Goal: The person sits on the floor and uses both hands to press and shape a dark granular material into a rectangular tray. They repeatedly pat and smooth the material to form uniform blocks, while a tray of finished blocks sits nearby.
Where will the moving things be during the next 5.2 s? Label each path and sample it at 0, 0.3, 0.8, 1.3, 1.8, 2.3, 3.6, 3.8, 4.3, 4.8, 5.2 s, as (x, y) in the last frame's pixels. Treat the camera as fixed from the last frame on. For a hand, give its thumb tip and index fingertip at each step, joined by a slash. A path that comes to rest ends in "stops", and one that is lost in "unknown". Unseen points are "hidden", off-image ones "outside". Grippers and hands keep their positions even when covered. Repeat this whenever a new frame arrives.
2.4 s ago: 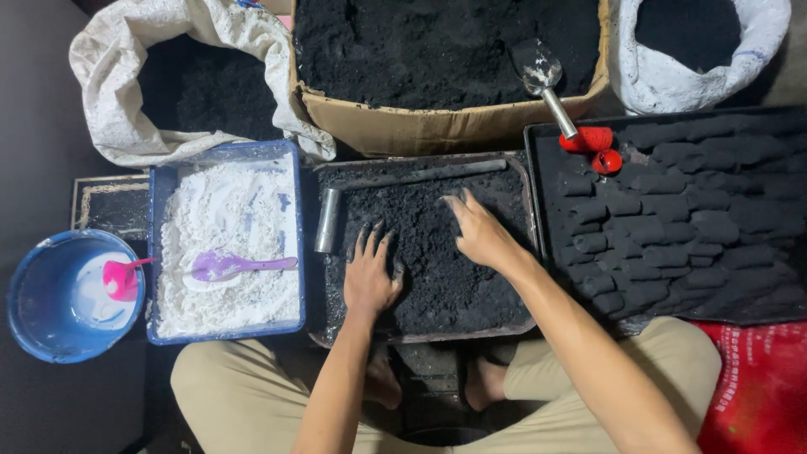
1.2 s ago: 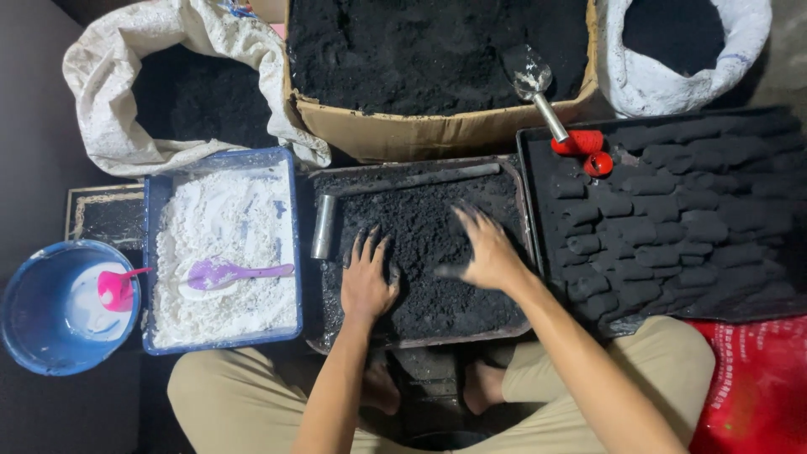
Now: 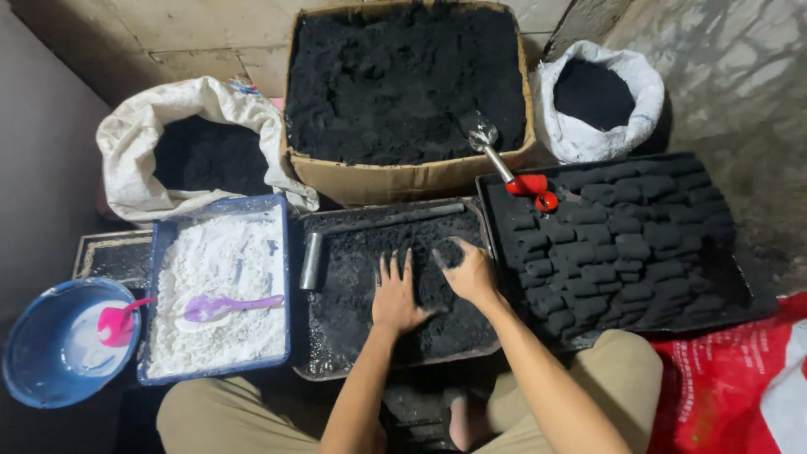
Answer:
left hand: (437, 315)/(409, 250) (416, 294)/(413, 263) (393, 271)/(394, 244) (393, 261)/(393, 243) (386, 255)/(390, 235) (390, 256)/(397, 221) (373, 272)/(386, 234) (388, 293)/(377, 253) (377, 289)/(368, 262) (372, 288)/(373, 267) (373, 287)/(372, 269)
right hand: (442, 261)/(444, 240) (445, 272)/(447, 250) (444, 257)/(446, 239) (446, 252)/(442, 225) (436, 259)/(427, 225) (437, 250)/(429, 228) (444, 257)/(440, 238) (417, 273)/(438, 238) (381, 289)/(385, 267) (379, 316)/(378, 258) (414, 288)/(404, 258)

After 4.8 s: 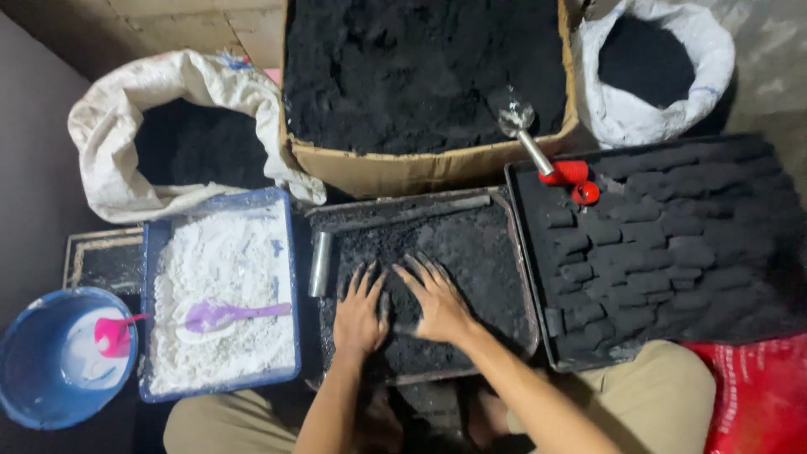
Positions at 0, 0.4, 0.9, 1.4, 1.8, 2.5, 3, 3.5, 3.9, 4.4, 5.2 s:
left hand: (386, 297)/(387, 271) (388, 296)/(386, 274) (388, 294)/(384, 274) (389, 293)/(384, 273) (388, 295)/(384, 272) (389, 299)/(384, 273) (389, 297)/(385, 273) (389, 296)/(377, 268) (390, 297)/(378, 270) (392, 299)/(380, 273) (390, 276)/(375, 252)
right hand: (396, 331)/(393, 265) (433, 295)/(421, 260) (455, 270)/(446, 245) (456, 257)/(443, 231) (454, 254)/(443, 231) (448, 252)/(443, 241) (431, 255)/(449, 235) (412, 277)/(413, 259) (426, 270)/(429, 264) (427, 271)/(431, 263) (432, 262)/(435, 263)

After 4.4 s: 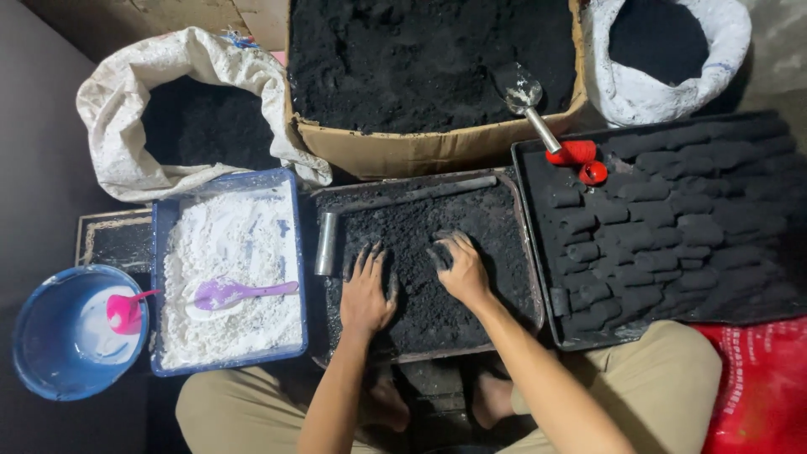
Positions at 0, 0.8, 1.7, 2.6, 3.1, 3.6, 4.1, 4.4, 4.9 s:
left hand: (397, 280)/(385, 254) (396, 257)/(380, 233) (424, 243)/(413, 222) (409, 238)/(408, 236) (402, 276)/(391, 247) (388, 272)/(384, 271) (372, 268)/(373, 267) (403, 258)/(402, 254) (395, 274)/(393, 245)
right hand: (432, 252)/(436, 245) (438, 243)/(440, 245) (440, 240)/(444, 238) (440, 242)/(443, 237) (411, 270)/(427, 227) (431, 278)/(427, 261) (450, 250)/(452, 229) (459, 243)/(458, 219) (464, 249)/(461, 218)

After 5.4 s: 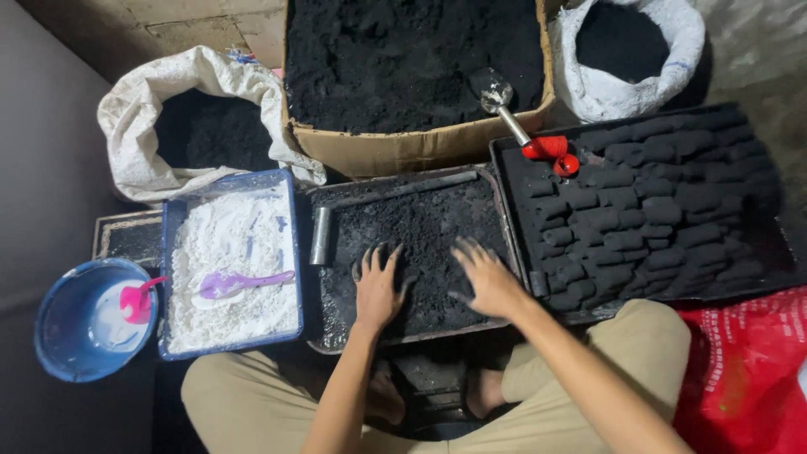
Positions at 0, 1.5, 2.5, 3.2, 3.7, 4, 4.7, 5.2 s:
left hand: (410, 284)/(400, 245) (394, 281)/(360, 249) (390, 277)/(359, 249) stops
right hand: (454, 299)/(449, 249) (400, 280)/(414, 227) (413, 277)/(423, 208) (422, 282)/(424, 247) (415, 273)/(408, 258) (417, 250)/(413, 235) (403, 258)/(407, 234) (414, 252)/(406, 236)

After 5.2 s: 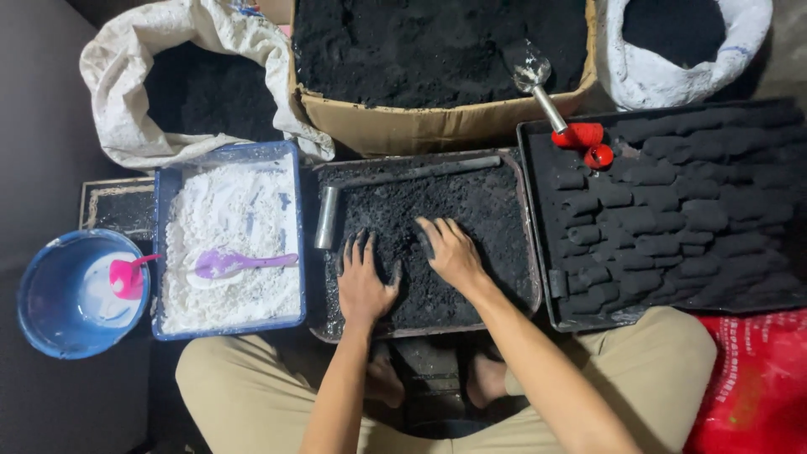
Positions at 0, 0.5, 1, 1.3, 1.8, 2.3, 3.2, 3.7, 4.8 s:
left hand: (401, 263)/(373, 234) (400, 262)/(372, 233) (408, 268)/(374, 229) (451, 270)/(414, 203) (429, 279)/(415, 213) (388, 261)/(384, 220) (410, 261)/(406, 217) (437, 258)/(418, 212) (448, 240)/(448, 208)
right hand: (428, 240)/(420, 223) (444, 204)/(448, 213) (450, 241)/(461, 216) (459, 232)/(463, 209) (452, 237)/(463, 214) (443, 248)/(459, 214) (434, 282)/(451, 213) (448, 268)/(444, 216) (447, 266)/(460, 206)

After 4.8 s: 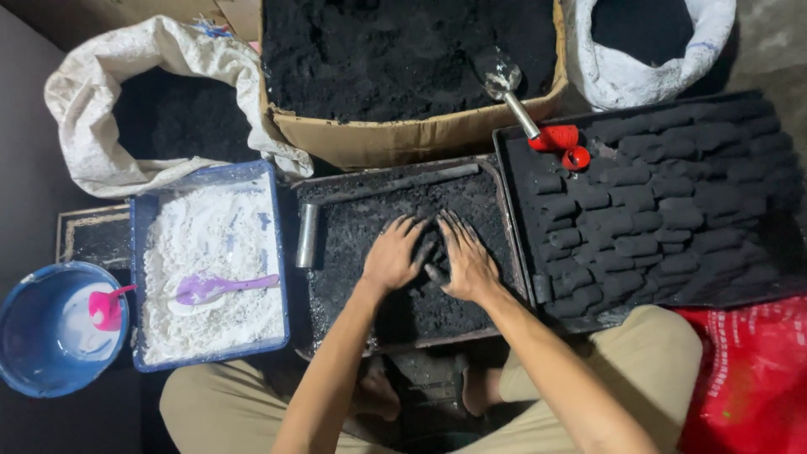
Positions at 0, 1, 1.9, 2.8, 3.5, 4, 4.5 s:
left hand: (429, 254)/(428, 222) (392, 252)/(397, 223) (385, 244)/(385, 236) (383, 258)/(385, 225) (389, 261)/(394, 234) (374, 262)/(376, 234) (367, 255)/(371, 243)
right hand: (431, 279)/(439, 219) (426, 264)/(437, 229) (429, 266)/(439, 229) (427, 264)/(439, 230) (426, 263)/(438, 228) (424, 277)/(437, 222) (393, 294)/(385, 246)

